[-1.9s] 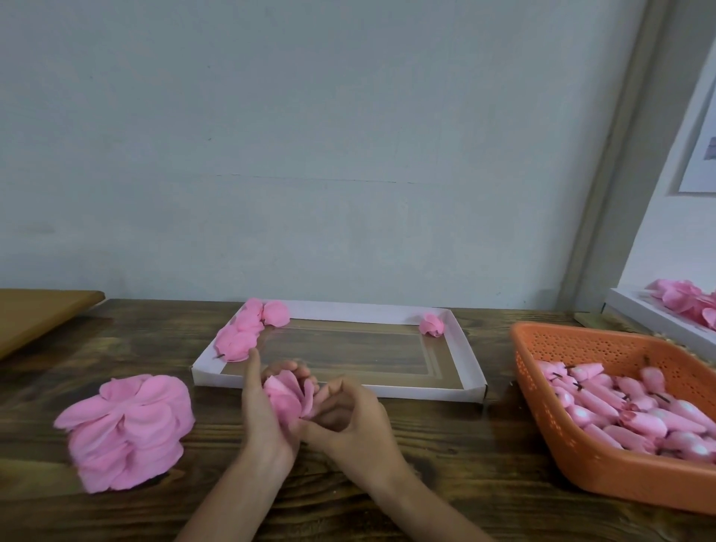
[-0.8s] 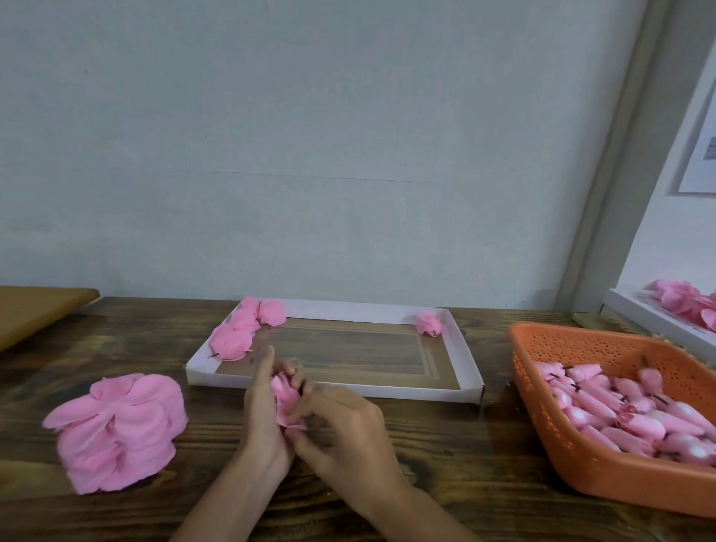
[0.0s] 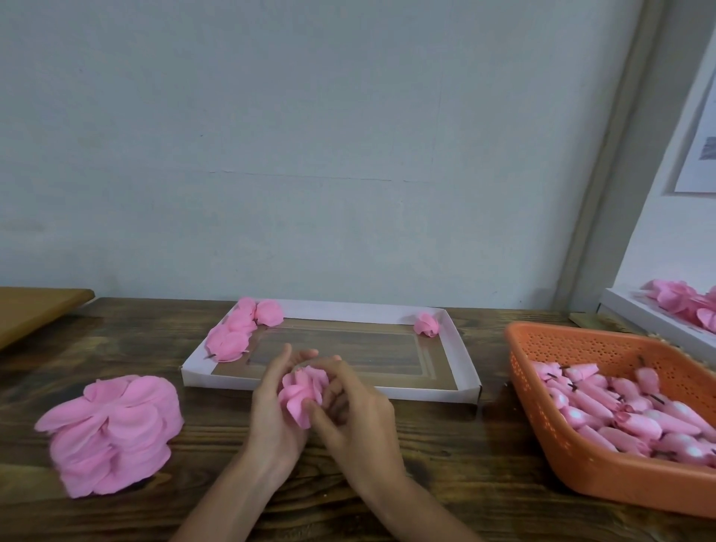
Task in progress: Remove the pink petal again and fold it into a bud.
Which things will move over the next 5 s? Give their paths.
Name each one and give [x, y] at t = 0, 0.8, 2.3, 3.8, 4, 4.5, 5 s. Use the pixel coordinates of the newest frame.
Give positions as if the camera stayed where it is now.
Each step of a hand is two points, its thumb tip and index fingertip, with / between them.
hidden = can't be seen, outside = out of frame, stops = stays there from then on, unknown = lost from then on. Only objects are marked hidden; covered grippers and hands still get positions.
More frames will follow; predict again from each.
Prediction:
pink rose bud: [302, 393] [321, 393] [306, 379] [322, 401] [328, 400] [302, 377] [295, 382]
left hand: [293, 345]/[317, 356] [321, 435]/[337, 347] [330, 361]/[342, 375] [358, 428]/[352, 402] [361, 430]/[354, 408] [324, 371]/[333, 363] [332, 356]/[344, 379]
right hand: [305, 406]/[308, 375] [323, 399]/[320, 365] [342, 382]/[353, 373] [336, 397]/[322, 378] [337, 390]/[327, 375] [304, 404]/[317, 372] [309, 388]/[291, 392]

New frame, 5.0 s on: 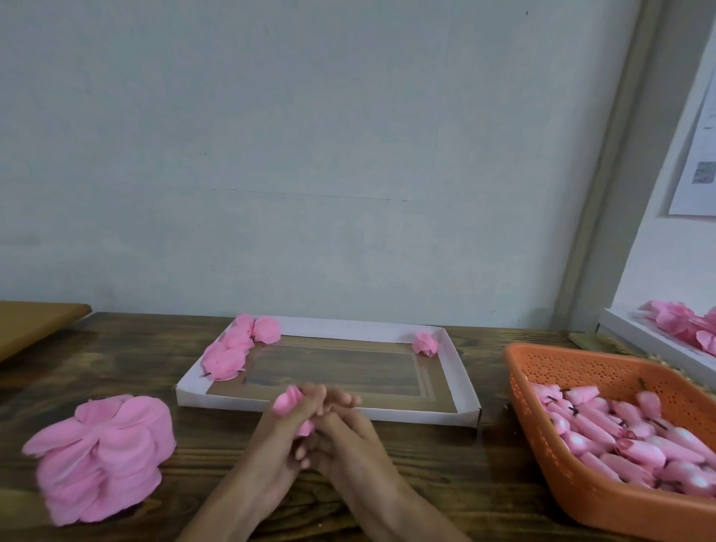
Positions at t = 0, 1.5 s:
left hand: [329, 379]/[341, 402] [315, 402]/[307, 422]
right hand: [305, 410]/[287, 415] [317, 431]/[288, 405]

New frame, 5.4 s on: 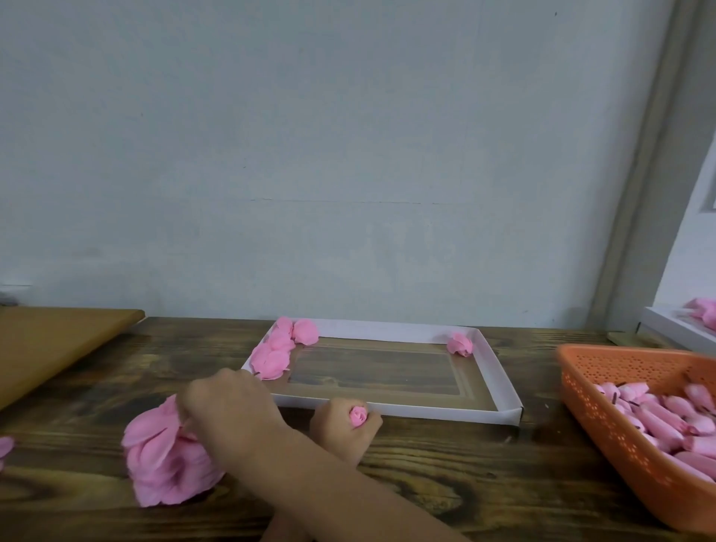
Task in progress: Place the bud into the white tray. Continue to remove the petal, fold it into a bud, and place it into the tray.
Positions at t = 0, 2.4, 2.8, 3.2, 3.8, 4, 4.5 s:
pink rose bud: hidden hidden [338, 405] [326, 400] [318, 397] [321, 398] [343, 409]
pink lobed petal sheet: hidden hidden [403, 415] [394, 411] [375, 409] [385, 391] [396, 400]

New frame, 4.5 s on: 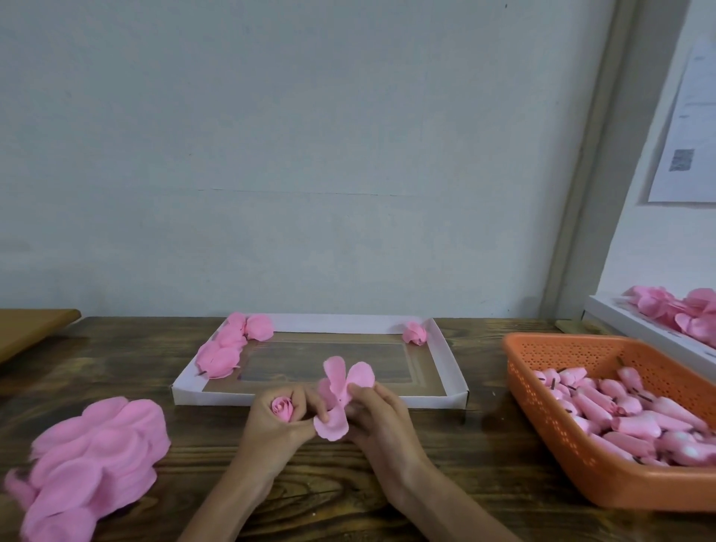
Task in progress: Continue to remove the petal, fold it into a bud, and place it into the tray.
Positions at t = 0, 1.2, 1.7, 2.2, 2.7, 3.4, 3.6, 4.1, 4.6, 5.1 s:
pink rose bud: [282, 408] [263, 399] [288, 412] [292, 412] [296, 416] [305, 416] [307, 416] [325, 390] [343, 389] [323, 407]
pink lobed petal sheet: [339, 396] [328, 416] [322, 428] [318, 433] [318, 434] [319, 432] [321, 436] [325, 432] [326, 419] [320, 436]
left hand: [327, 426]/[290, 428] [315, 402]/[297, 409] [289, 358]/[310, 387] [281, 359]/[297, 407] [295, 358]/[322, 380] [306, 373]/[328, 374] [310, 368]/[335, 384] [303, 366]/[319, 355] [318, 397]/[314, 385] [317, 388]/[320, 385]
right hand: [345, 391]/[339, 402] [332, 403]/[335, 409] [331, 413]/[327, 411] [324, 417]/[324, 414] [324, 417]/[322, 411] [312, 423]/[314, 402] [306, 428]/[303, 413] [319, 411]/[327, 390] [337, 404]/[332, 389] [321, 421]/[320, 399]

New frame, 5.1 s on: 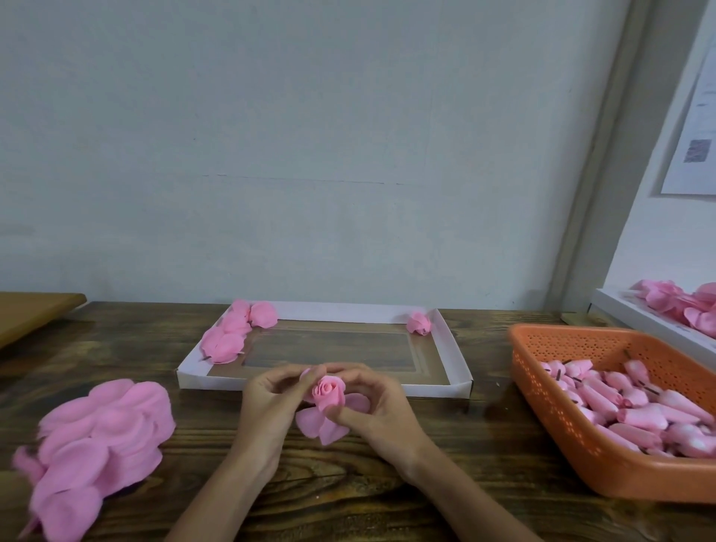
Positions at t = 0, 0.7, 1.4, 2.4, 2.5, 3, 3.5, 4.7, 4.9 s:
pink rose bud: [328, 392] [352, 366] [343, 381] [359, 371] [354, 375] [322, 399] [316, 409] [277, 404] [284, 402]
pink lobed petal sheet: [324, 421] [338, 404] [323, 407] [338, 391] [336, 396] [308, 421] [303, 432] [279, 430] [281, 428]
left hand: [322, 373]/[325, 371] [335, 374]/[329, 355] [319, 370]/[326, 367] [322, 388]/[317, 368] [318, 385]/[316, 365] [280, 353]/[315, 362] [278, 358]/[338, 388] [233, 363]/[286, 377] [239, 361]/[291, 379]
right hand: [326, 406]/[325, 384] [340, 377]/[339, 358] [332, 393]/[330, 375] [345, 378]/[341, 361] [341, 381]/[336, 362] [311, 409]/[303, 393] [305, 423]/[291, 395] [289, 440]/[286, 434] [290, 442]/[278, 415]

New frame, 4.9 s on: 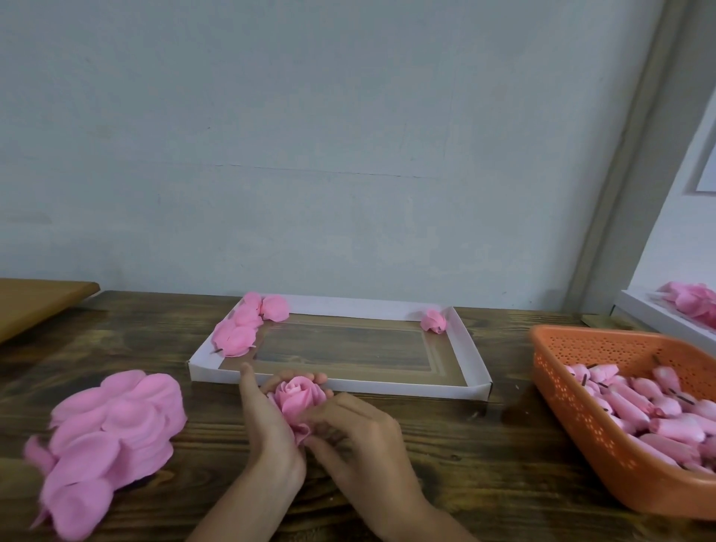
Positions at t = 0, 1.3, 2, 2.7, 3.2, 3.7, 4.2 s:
pink rose bud: [298, 399] [314, 399] [307, 404] [312, 405] [314, 397] [292, 402] [303, 399]
pink lobed petal sheet: [295, 426] [306, 426] [306, 431] [310, 431] [310, 420] [305, 433] [308, 429]
left hand: [253, 355]/[305, 376] [273, 345]/[328, 381] [269, 356]/[315, 380] [262, 349]/[315, 384] [269, 348]/[323, 379] [254, 351]/[302, 389] [266, 348]/[312, 386]
right hand: [304, 441]/[292, 413] [312, 421]/[332, 407] [314, 441]/[317, 429] [301, 444]/[308, 421] [306, 423]/[319, 417] [304, 437]/[306, 433] [306, 433]/[304, 427]

